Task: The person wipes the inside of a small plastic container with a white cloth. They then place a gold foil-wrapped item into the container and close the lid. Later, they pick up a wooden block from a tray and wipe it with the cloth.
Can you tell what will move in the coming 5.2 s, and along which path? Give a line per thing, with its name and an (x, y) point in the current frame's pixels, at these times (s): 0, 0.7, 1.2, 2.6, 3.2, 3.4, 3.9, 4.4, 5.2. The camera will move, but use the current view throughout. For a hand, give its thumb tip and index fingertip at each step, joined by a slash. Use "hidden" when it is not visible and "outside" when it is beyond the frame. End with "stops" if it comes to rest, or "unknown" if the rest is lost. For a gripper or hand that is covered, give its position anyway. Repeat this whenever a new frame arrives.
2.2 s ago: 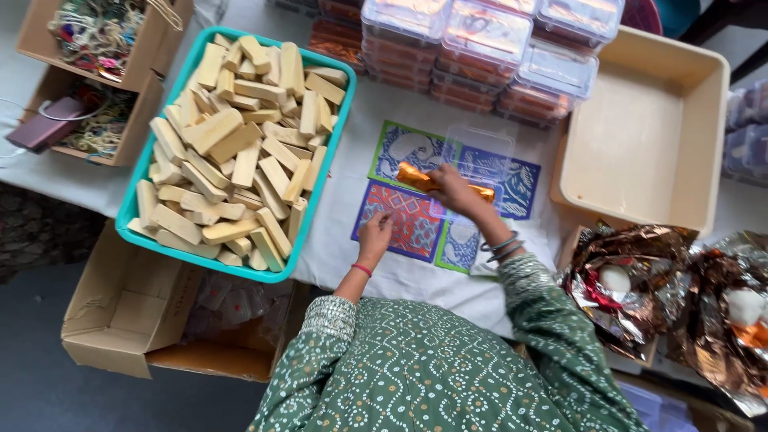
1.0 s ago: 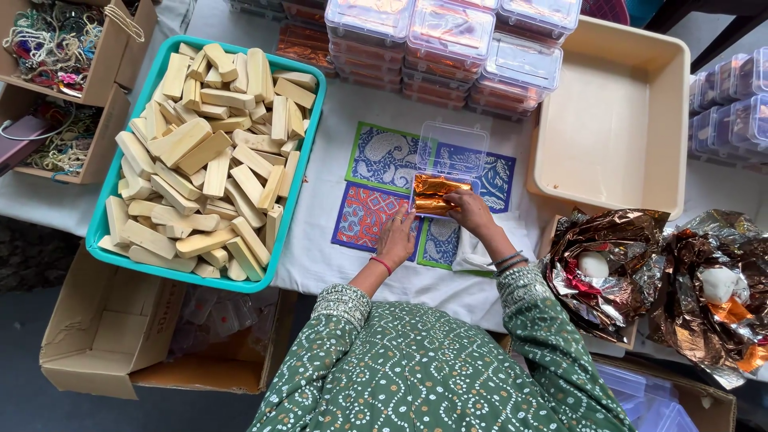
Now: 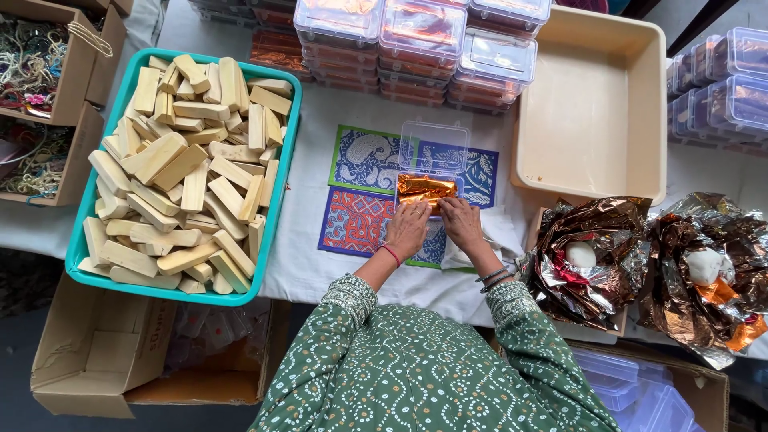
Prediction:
left hand: (427, 227)/(426, 203) (420, 216)/(421, 196) (422, 219)/(419, 196) (415, 210)/(416, 194) (412, 206)/(413, 186) (409, 206)/(412, 189) (407, 203)/(415, 190) (411, 211)/(418, 194) (416, 215)/(413, 197)

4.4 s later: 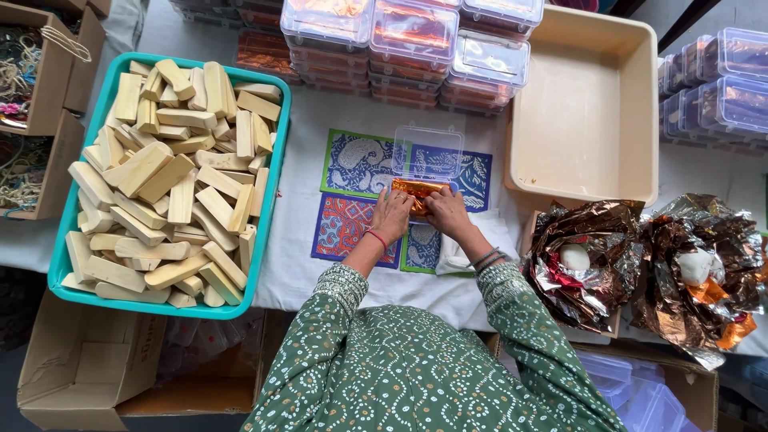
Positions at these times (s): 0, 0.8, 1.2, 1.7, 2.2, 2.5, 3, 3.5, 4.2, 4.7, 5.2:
gold foil-wrapped block: (419, 205) (422, 209) (423, 208) (435, 201) (431, 204) (428, 207) (430, 214) (422, 200) (416, 200) stops
left hand: (407, 214)/(413, 197) (412, 219)/(408, 200) (413, 219)/(419, 199) (425, 214)/(423, 200) (421, 213)/(419, 206) (420, 216)/(418, 208) (411, 211)/(410, 196) (412, 210)/(410, 201) (411, 210)/(410, 193) (401, 214)/(408, 200) (405, 223)/(406, 207)
right hand: (430, 217)/(428, 205) (434, 216)/(435, 205) (432, 216)/(431, 206) (445, 203)/(442, 194) (447, 206)/(452, 197) (435, 217)/(433, 197) (433, 212)/(430, 201) (427, 212)/(431, 198) (426, 214)/(428, 197) (420, 216)/(419, 202) (420, 216)/(422, 197)

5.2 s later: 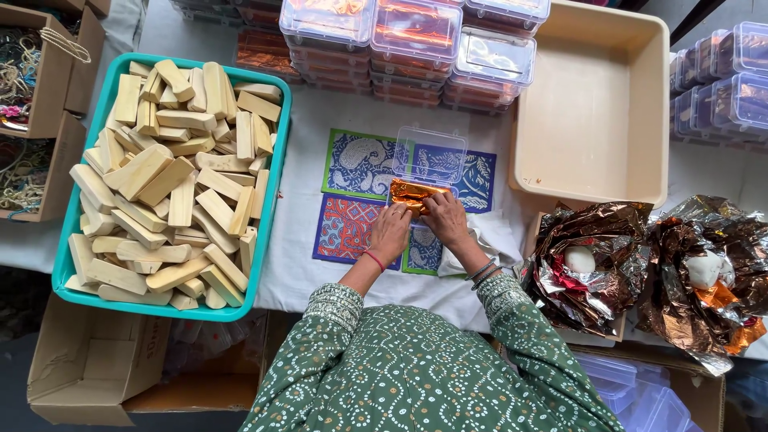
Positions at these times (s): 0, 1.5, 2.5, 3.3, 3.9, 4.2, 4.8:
clear plastic container with hinged lid: (424, 192) (420, 202) (420, 203) (418, 198) (414, 203) stops
left hand: (407, 226)/(409, 210) (393, 216)/(390, 192) (388, 214)/(379, 204) (384, 211)/(380, 198) stops
right hand: (423, 219)/(425, 200) (440, 226)/(445, 208) (445, 222)/(454, 212) (451, 217)/(452, 205) (449, 219)/(447, 209) (437, 228)/(452, 204) (428, 232)/(436, 204)

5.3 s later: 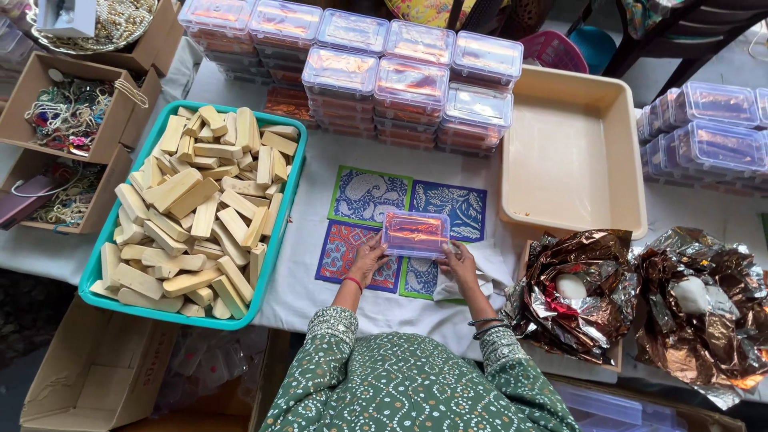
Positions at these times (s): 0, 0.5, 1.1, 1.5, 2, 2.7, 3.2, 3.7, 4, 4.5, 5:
clear plastic container with hinged lid: (415, 234) (416, 223) (350, 186) (218, 77) (262, 79) (266, 101) stops
gold foil-wrapped block: (415, 239) (415, 228) (350, 191) (220, 83) (260, 84) (265, 105) stops
left hand: (387, 244)/(384, 230) (361, 244)/(369, 247) (325, 200)/(331, 205) (215, 100)/(215, 103) (251, 90)/(254, 94) (260, 102)/(260, 103) (298, 121)/(285, 109) (327, 153)/(321, 143) (370, 275)/(370, 254) (365, 285)/(367, 261) (366, 283)/(367, 260)
right hand: (445, 246)/(450, 237) (444, 238)/(445, 233) (398, 210)/(398, 203) (413, 234)/(421, 230) (411, 238)/(419, 234) (411, 238)/(418, 234) (410, 241)/(418, 237) (410, 248)/(417, 244) (407, 262)/(413, 251) (430, 297)/(457, 267) (443, 311)/(446, 304)

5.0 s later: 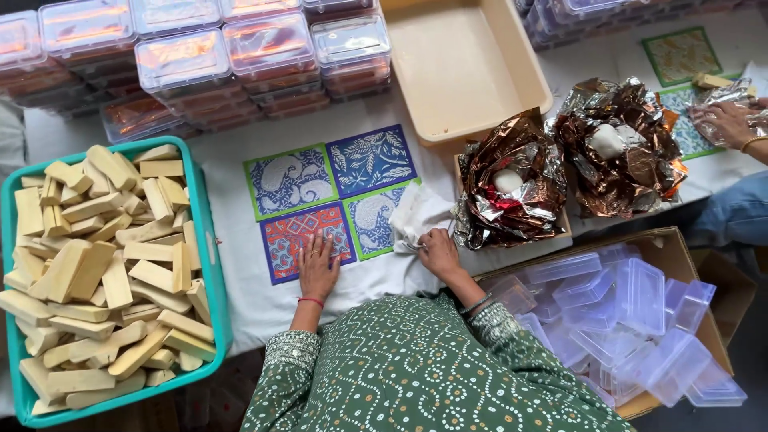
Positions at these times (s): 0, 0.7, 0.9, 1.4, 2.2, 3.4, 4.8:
white cloth: (419, 217) (419, 221) (419, 221) (419, 221) (419, 221) (411, 212) (316, 223)
left hand: (340, 257)/(331, 235) (340, 258)/(331, 236) (328, 250)/(319, 230) (308, 246)/(320, 238) (301, 249)/(304, 245) (167, 274)/(164, 271) (314, 227)/(335, 224)
right hand: (421, 249)/(421, 241) (485, 216)/(481, 207) (533, 203)/(517, 194) (540, 198)/(542, 193) (391, 257)/(392, 226) (423, 225)/(424, 216) (337, 242)/(326, 222)

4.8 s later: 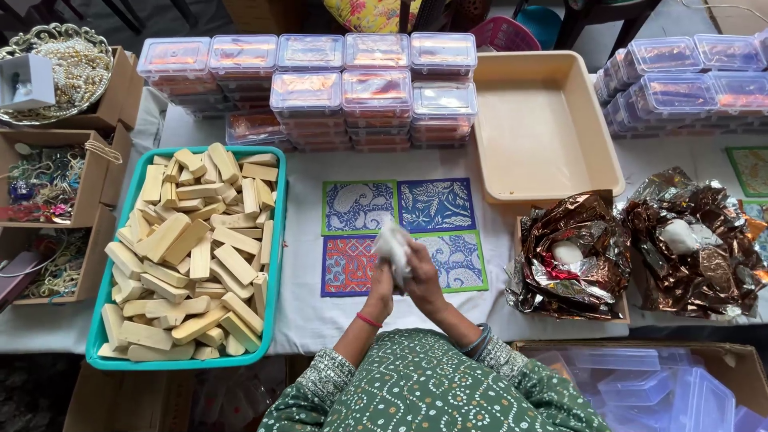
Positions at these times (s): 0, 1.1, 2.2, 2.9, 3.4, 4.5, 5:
white cloth: (392, 245) (443, 214) (395, 238) (412, 242) (441, 219) (401, 249) (402, 243)
wooden block: hidden (401, 249) hidden (402, 262) (420, 248) (412, 237) (403, 223)
left hand: (383, 251)/(401, 253) (387, 242)/(417, 248) (408, 245)/(411, 248) (399, 235)/(404, 228) (406, 248)/(410, 244) (409, 256)/(405, 244) (389, 239)/(395, 234)
right hand: (403, 268)/(399, 247) (445, 218)/(446, 208) (403, 242)/(404, 234) (402, 250)/(400, 241) (438, 227)/(437, 221) (416, 261)/(404, 247) (409, 255)/(406, 237)

